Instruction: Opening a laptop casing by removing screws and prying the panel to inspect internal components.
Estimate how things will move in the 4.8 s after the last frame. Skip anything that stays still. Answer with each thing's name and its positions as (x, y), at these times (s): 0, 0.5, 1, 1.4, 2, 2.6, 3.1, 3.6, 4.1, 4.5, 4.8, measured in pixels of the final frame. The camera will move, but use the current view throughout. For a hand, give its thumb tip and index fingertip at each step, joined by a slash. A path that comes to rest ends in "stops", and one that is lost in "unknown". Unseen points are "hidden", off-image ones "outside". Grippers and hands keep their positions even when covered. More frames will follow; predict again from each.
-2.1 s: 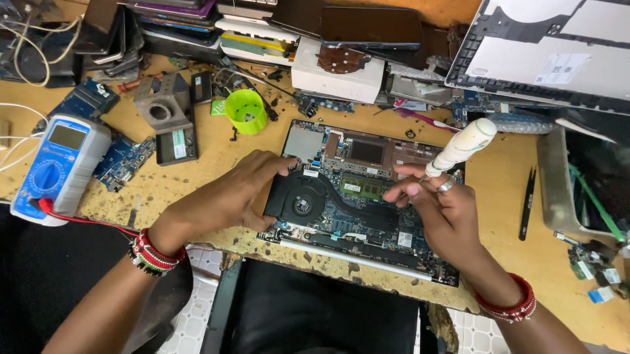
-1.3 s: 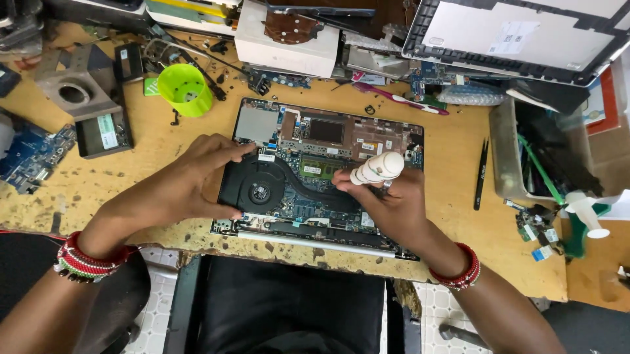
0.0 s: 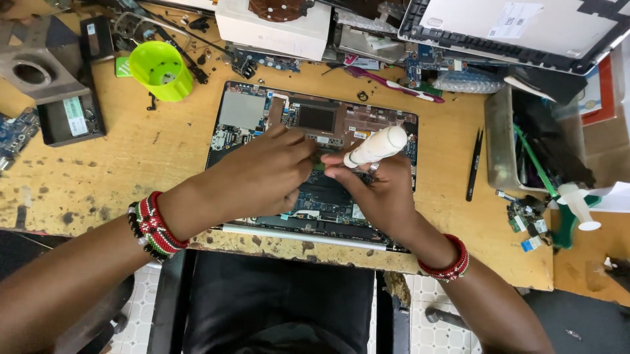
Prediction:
white-handled screwdriver: (369, 149) (406, 130) (477, 96) (456, 91) (365, 90) (334, 122) (325, 118) (320, 116) (325, 113) (335, 114) (335, 114)
heatsink with curved black heat pipe: (320, 192) (312, 186) (296, 162) (223, 177) (174, 188) (173, 205) (166, 175) (160, 148) (166, 151) (156, 169) (154, 178)
left hand: (294, 182)/(302, 172) (290, 186)/(304, 165) (280, 170)/(286, 159) (235, 139)/(253, 140) (175, 149)/(186, 142) (169, 172)/(156, 170) unknown
right hand: (329, 173)/(328, 161) (351, 162)/(343, 141) (404, 131)/(402, 117) (389, 128)/(389, 114) (369, 124)/(355, 120) (361, 140)/(354, 132) (366, 139)/(364, 131) (361, 135)/(358, 130) (377, 113)/(375, 115) (476, 113)/(473, 140) (563, 125)/(536, 113)

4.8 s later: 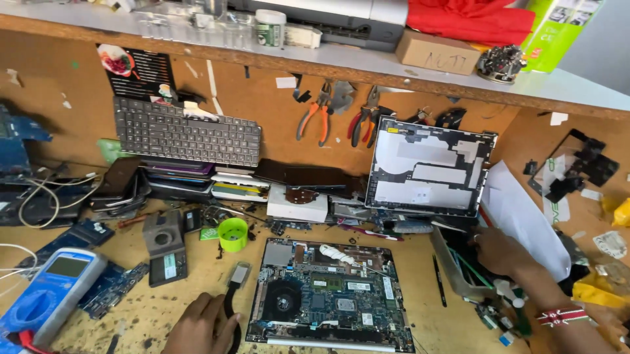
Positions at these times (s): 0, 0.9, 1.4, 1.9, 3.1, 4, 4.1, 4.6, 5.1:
heatsink with curved black heat pipe: (229, 307) (255, 276) stops
silver laptop bottom cover: (430, 167) (427, 171) (431, 146) (440, 151) (427, 174) (441, 172) (445, 165) (460, 136) (443, 149)
black cloth sheet: (464, 219) (464, 219) (464, 219) (488, 206) (471, 219) (471, 312) (468, 314) (488, 336) (479, 341)
left hand: (240, 312)/(225, 297) (385, 171)/(379, 169) (378, 155)/(388, 153) (383, 158)/(392, 156) (388, 191)/(374, 165) (389, 172)/(394, 157) (391, 167)/(396, 153) (411, 144)/(411, 131) (390, 143)/(391, 143)
right hand: (482, 247)/(467, 243) (474, 234)/(465, 222) (479, 223)/(471, 209) (497, 213)/(499, 194) (509, 230)/(513, 216) (497, 282)/(483, 267) (495, 285)/(481, 271) (506, 296)/(493, 287) (499, 309)/(486, 293)

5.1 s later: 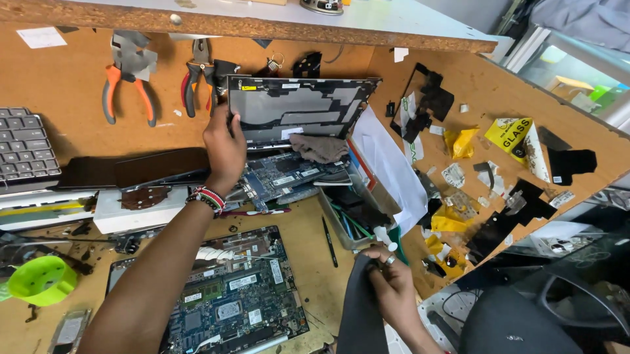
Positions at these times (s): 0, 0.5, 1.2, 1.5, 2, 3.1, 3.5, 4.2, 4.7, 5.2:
silver laptop bottom cover: (297, 111) (308, 127) (311, 168) (309, 174) (307, 176) stops
black cloth sheet: (360, 310) (351, 316) (338, 308) (340, 300) (319, 251) (306, 284) (303, 319) (274, 317) (288, 173) (280, 158)
small torn piece of black cloth: hidden hidden hidden hidden hidden hidden hidden (310, 323) (346, 343) (345, 313)
left hand: (234, 115)/(235, 113) (240, 132)/(240, 128) (235, 202)/(264, 176) (247, 213)/(265, 174) (262, 259)/(272, 179) (313, 272)/(314, 262) (311, 292)/(317, 291) (290, 273)/(293, 282) (282, 136)/(281, 141) (331, 299)/(323, 259)
right hand: (374, 269)/(361, 258) (372, 274)/(354, 259) (365, 267)/(353, 256) (368, 260)/(356, 249) (340, 229)/(343, 205) (324, 287)/(333, 253) (319, 292)/(319, 280) (324, 326)/(324, 322) (358, 323)/(361, 315) (351, 312)/(358, 309)

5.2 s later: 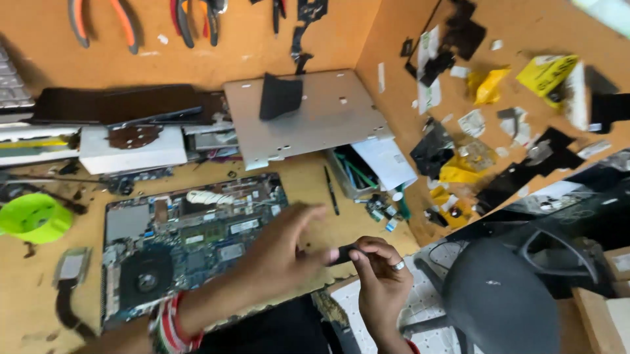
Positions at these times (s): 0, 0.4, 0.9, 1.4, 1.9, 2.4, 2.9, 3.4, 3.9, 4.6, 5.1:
small torn piece of black cloth: (344, 255) outside (233, 326) (216, 244) (224, 239) (228, 243) (226, 242) (220, 245) (219, 243) (219, 239) (218, 245)
left hand: (331, 241)/(324, 202) outside (207, 351)/(244, 321) (221, 326)/(227, 306) (221, 325)/(228, 305) (224, 324)/(230, 305) stops
right hand: (350, 254)/(357, 251) outside (219, 336)/(216, 315) (223, 248)/(218, 237) (227, 248)/(221, 239) (230, 245)/(225, 239) (228, 241)/(225, 238) (221, 242)/(219, 240) (220, 242)/(218, 239) (221, 248)/(223, 245) (230, 240)/(219, 245)

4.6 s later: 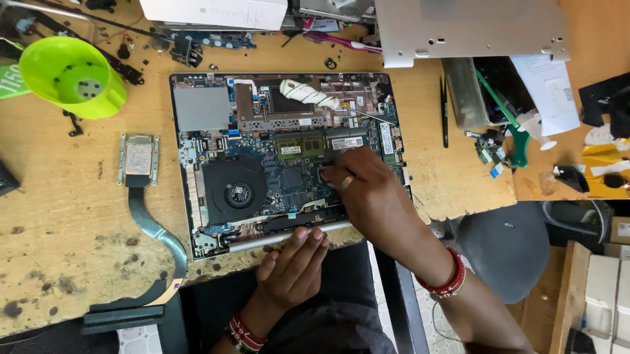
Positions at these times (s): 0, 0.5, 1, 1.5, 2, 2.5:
small torn piece of black cloth: (327, 162) (324, 170) (339, 168) (328, 170) (332, 169) (340, 157)
right hand: (329, 175)/(332, 172) (339, 166)/(327, 171) (346, 171)/(345, 171) (338, 170)/(335, 173) (344, 172)/(341, 173) (344, 163)/(344, 164)

